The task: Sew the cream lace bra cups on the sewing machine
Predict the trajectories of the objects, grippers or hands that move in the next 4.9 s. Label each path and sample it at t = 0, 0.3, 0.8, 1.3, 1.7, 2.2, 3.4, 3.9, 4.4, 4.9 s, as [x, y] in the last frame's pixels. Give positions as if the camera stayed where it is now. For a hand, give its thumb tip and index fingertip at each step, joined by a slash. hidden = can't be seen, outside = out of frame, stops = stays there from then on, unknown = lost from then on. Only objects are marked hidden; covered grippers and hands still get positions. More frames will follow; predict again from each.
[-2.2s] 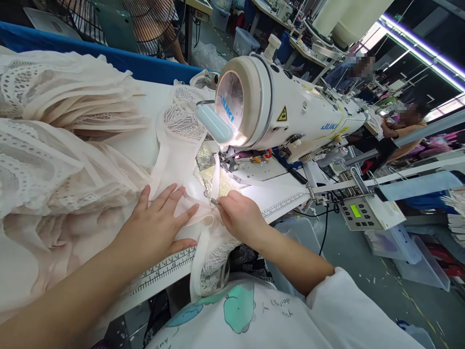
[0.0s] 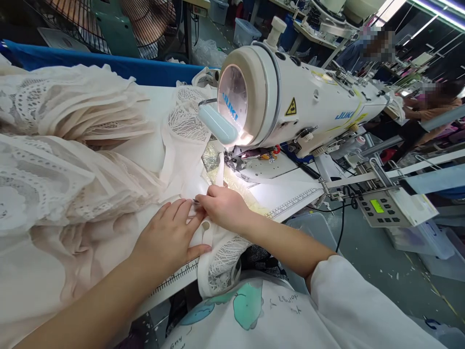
cream lace bra piece: [195, 202] [196, 203] [197, 199] [198, 200] [197, 201] [197, 200] [200, 207] [206, 207] [214, 203] [215, 203]
small metal seam picker: [197, 202] [202, 203] [206, 198] [208, 199] [199, 202] [204, 200] hidden hidden hidden hidden
left hand: [207, 242]/[202, 210] [206, 243]/[202, 210] [206, 242]/[203, 207] [208, 245]/[204, 208] [206, 244]/[203, 213] [205, 244]/[203, 211] [195, 252]/[200, 216] [221, 205]/[213, 217] [222, 197]/[211, 200] [230, 208]/[213, 195]
right hand: [203, 207]/[200, 204] [207, 208]/[207, 209] [212, 202]/[211, 203] [211, 201]/[212, 204] [203, 206]/[203, 207] [210, 206]/[211, 208] [263, 179]/[255, 176] [210, 202]/[206, 200] [220, 215]/[212, 208] [215, 206]/[216, 210]

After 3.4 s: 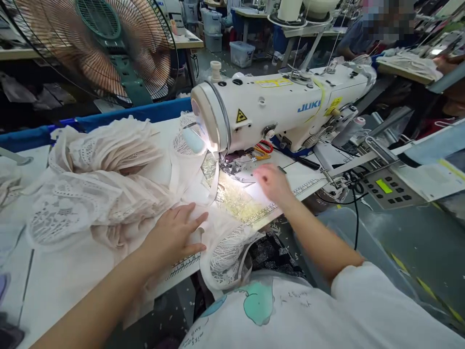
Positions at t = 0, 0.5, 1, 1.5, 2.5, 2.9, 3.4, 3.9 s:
cream lace bra piece: [202, 208] [203, 207] [210, 203] [210, 203] [209, 205] [213, 208] [220, 211] [222, 216]
left hand: [200, 245]/[203, 216] [209, 203]/[208, 214] [214, 197]/[207, 201] [219, 205]/[208, 197] [216, 202]/[206, 198] [217, 204]/[205, 201] [220, 218]/[206, 207] [198, 177]/[191, 173]
right hand: [253, 178]/[248, 176] [208, 203]/[206, 203] [216, 213]/[211, 208] [212, 206]/[215, 210] [212, 202]/[215, 205] [257, 154]/[262, 166] [228, 211]/[235, 203] [254, 252]/[261, 254]

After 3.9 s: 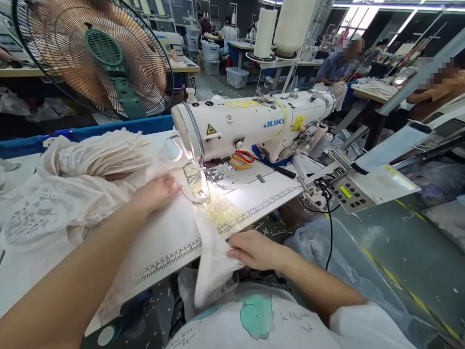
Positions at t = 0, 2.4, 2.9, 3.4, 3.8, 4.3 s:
left hand: [181, 184]/[177, 180] [187, 167]/[184, 169] unknown
right hand: [226, 254]/[233, 256] [239, 195]/[237, 189] [233, 191]/[233, 194] [250, 197]/[247, 196] [245, 195]/[244, 200] [251, 197]/[251, 202]

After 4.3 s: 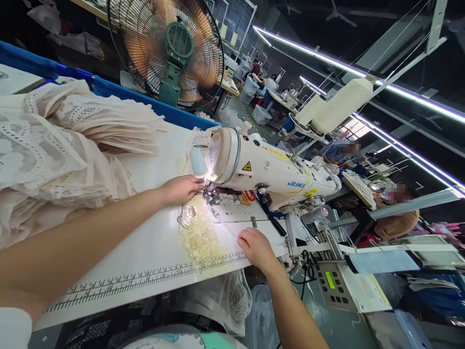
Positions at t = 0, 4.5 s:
right hand: [240, 240]/[238, 245] [224, 241]/[216, 259]

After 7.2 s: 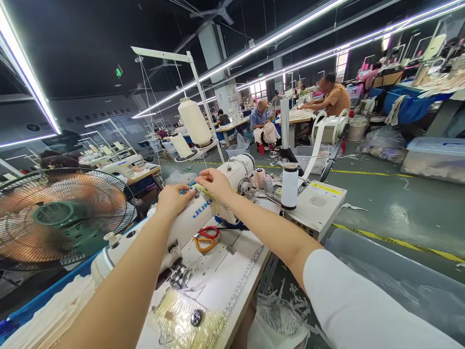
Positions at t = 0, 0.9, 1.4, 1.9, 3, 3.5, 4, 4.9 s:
left hand: [193, 191]/[190, 190] [183, 201]/[191, 199] [182, 201]/[187, 203] [180, 202]/[186, 202] [179, 203]/[186, 205] [179, 203]/[185, 206] [180, 203]/[186, 205] [180, 201]/[185, 200]
right hand: [196, 181]/[197, 176] [200, 197]/[206, 198] [202, 188]/[204, 189] [184, 195]/[184, 192] [187, 191]/[187, 190] [191, 189]/[191, 190] [198, 185]/[198, 188] [208, 215]/[206, 213]

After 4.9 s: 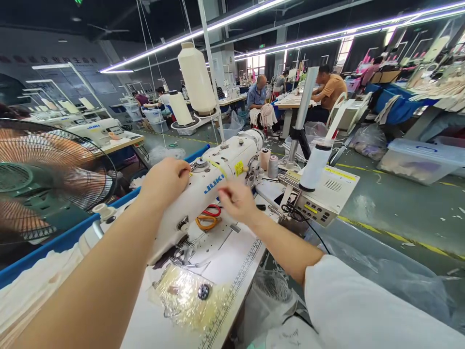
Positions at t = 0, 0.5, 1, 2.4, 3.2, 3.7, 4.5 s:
red and orange scissors: [207, 217] [201, 212] hidden [219, 233] [227, 231] stops
metal bobbin case: [204, 291] [204, 291] [204, 291] [204, 291] [204, 291] [207, 285] outside
bobbin wound with white thread: hidden hidden hidden hidden outside [247, 321] outside
left hand: [185, 172]/[189, 172] [185, 169]/[187, 168] [184, 168]/[187, 169] [207, 255]/[209, 253] outside/[233, 337] [215, 298]/[208, 284] outside
right hand: [217, 190]/[212, 188] [197, 231]/[197, 224] unknown

